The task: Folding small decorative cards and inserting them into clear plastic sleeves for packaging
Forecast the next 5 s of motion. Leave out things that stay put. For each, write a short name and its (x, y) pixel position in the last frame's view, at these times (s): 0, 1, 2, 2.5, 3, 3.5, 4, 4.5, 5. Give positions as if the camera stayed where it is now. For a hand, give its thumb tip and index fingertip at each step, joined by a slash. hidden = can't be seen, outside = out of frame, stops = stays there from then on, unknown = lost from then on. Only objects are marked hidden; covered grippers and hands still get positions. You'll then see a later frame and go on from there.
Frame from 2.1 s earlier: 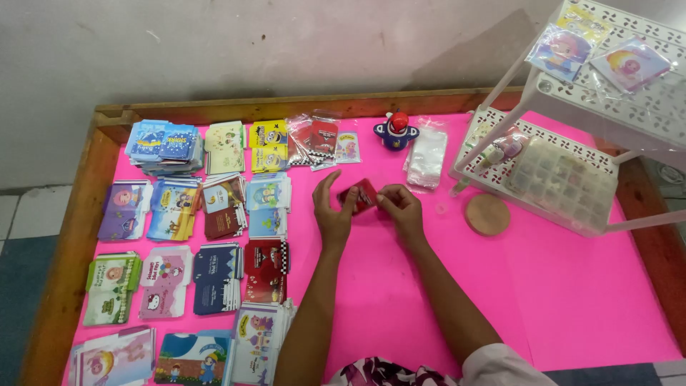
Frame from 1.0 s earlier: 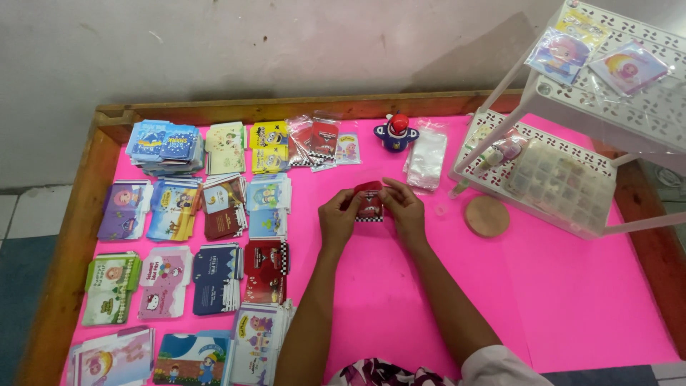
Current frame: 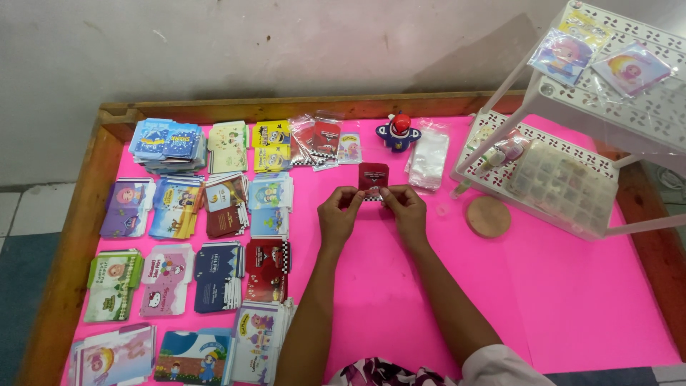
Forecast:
folded red Cars envelope: (373, 181) (368, 181) (365, 214) (356, 205) (359, 186) (344, 164) (327, 138) (322, 137) (318, 139)
left hand: (363, 194)/(359, 193) (355, 194)/(354, 194) (364, 194)/(361, 193) (349, 186)/(346, 182) (347, 187)/(346, 187) (326, 185)/(318, 180) stops
right hand: (383, 192)/(385, 190) (380, 196)/(382, 193) (366, 204)/(366, 204) (368, 207)/(368, 209) (372, 200)/(372, 195) (357, 177)/(361, 169) (335, 146)/(345, 142) (329, 148)/(339, 139) (326, 144)/(343, 130)

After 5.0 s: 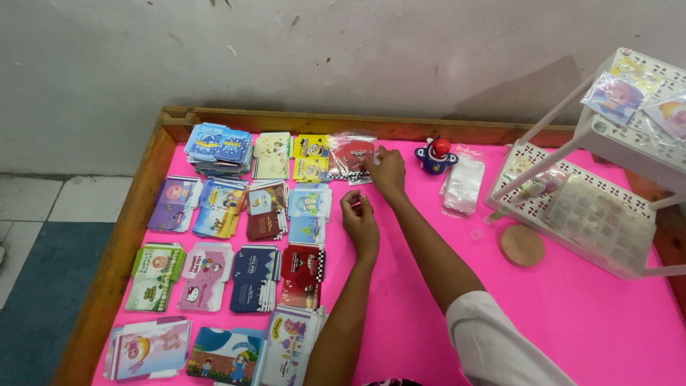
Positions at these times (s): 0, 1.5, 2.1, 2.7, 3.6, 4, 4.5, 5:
unfolded red card with white back: (302, 277) (302, 277) (324, 265) (324, 263) (424, 219) (410, 220) (402, 219) (400, 208)
left hand: (364, 197)/(359, 193) (363, 233)/(361, 221) (315, 262)/(313, 249) (315, 262)/(308, 245) (405, 204)/(395, 189) (407, 216)/(405, 208) (393, 220)/(391, 207) (399, 233)/(394, 227)
right hand: (364, 162)/(380, 150) (353, 254)/(354, 250) (335, 258)/(341, 252) (336, 256)/(339, 245) (441, 223)/(443, 217) (441, 237)/(430, 231) (410, 249)/(411, 227) (411, 232)/(412, 230)

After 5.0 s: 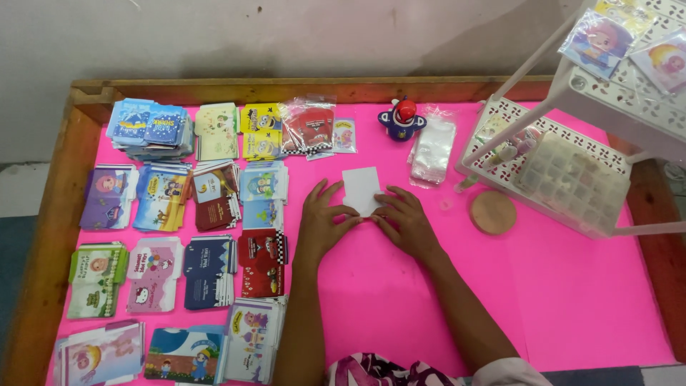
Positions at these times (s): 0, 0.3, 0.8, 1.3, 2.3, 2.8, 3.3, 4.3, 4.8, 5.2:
glue stick: (466, 184) (466, 184) (466, 184) (468, 183) (377, 213) (377, 214) (376, 215) (381, 209) (393, 205) (376, 205)
left hand: (361, 220)/(356, 214) (360, 217)/(353, 213) (357, 207)/(355, 203) (356, 216)/(355, 202) (383, 216)/(382, 208) (381, 218)/(383, 207) (376, 217)/(380, 212) (363, 203)/(365, 192) (363, 215)/(361, 196) (358, 217)/(360, 195)
right hand: (375, 218)/(375, 215) (376, 214)/(375, 210) (377, 212)/(377, 205) (456, 185)/(492, 178) (376, 218)/(381, 209) (376, 219)/(383, 209) (374, 219)/(378, 211) (378, 216)/(386, 201) (382, 211)/(394, 197) (370, 214)/(379, 198)

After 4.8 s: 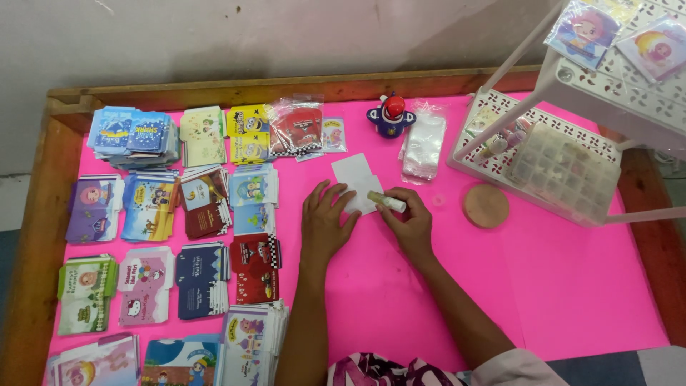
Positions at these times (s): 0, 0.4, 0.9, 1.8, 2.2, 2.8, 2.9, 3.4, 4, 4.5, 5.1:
glue stick: (387, 202) (370, 202) (380, 198) (384, 200) (385, 195) (379, 202) (377, 203) (391, 192) (378, 199) (381, 205) (477, 175)
right hand: (376, 208)/(387, 193) (365, 212)/(373, 195) (375, 208)/(383, 191) (378, 209)/(383, 195) (381, 201)/(384, 188) (374, 212)/(376, 197) (371, 213)/(374, 197) (385, 198)/(390, 185) (374, 208)/(377, 192) (376, 214)/(383, 196) (470, 176)/(480, 158)

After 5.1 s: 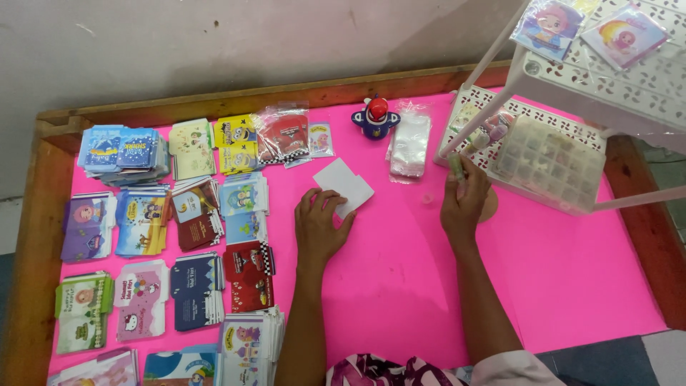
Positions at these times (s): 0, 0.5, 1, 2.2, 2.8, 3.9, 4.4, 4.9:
left hand: (355, 214)/(345, 202) (353, 211)/(346, 203) (351, 210)/(344, 202) (344, 220)/(339, 203) (343, 220)/(339, 203) (343, 221)/(339, 203) (340, 217)/(344, 206) (345, 214)/(343, 206)
right hand: (451, 174)/(460, 155) (441, 180)/(459, 168) (455, 184)/(473, 172) (369, 228)/(351, 219) (391, 208)/(372, 202) (393, 206)/(375, 199) (382, 216)/(364, 202) (384, 209)/(365, 204)

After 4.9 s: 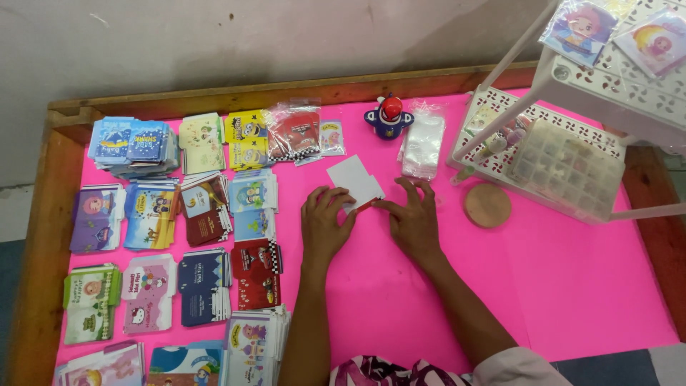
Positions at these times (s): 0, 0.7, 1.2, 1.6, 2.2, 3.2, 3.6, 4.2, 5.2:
unfolded red card with white back: (355, 184) (359, 188) (361, 187) (360, 183) (363, 187) (365, 196) (365, 196) (366, 195) (359, 190)
right hand: (395, 209)/(376, 203) (376, 215)/(376, 204) (371, 215)/(373, 198) (369, 221)/(372, 195) (369, 221)/(366, 200) (371, 214)/(365, 208) (369, 218)/(365, 211) (370, 214)/(368, 208) (371, 207)/(369, 201)

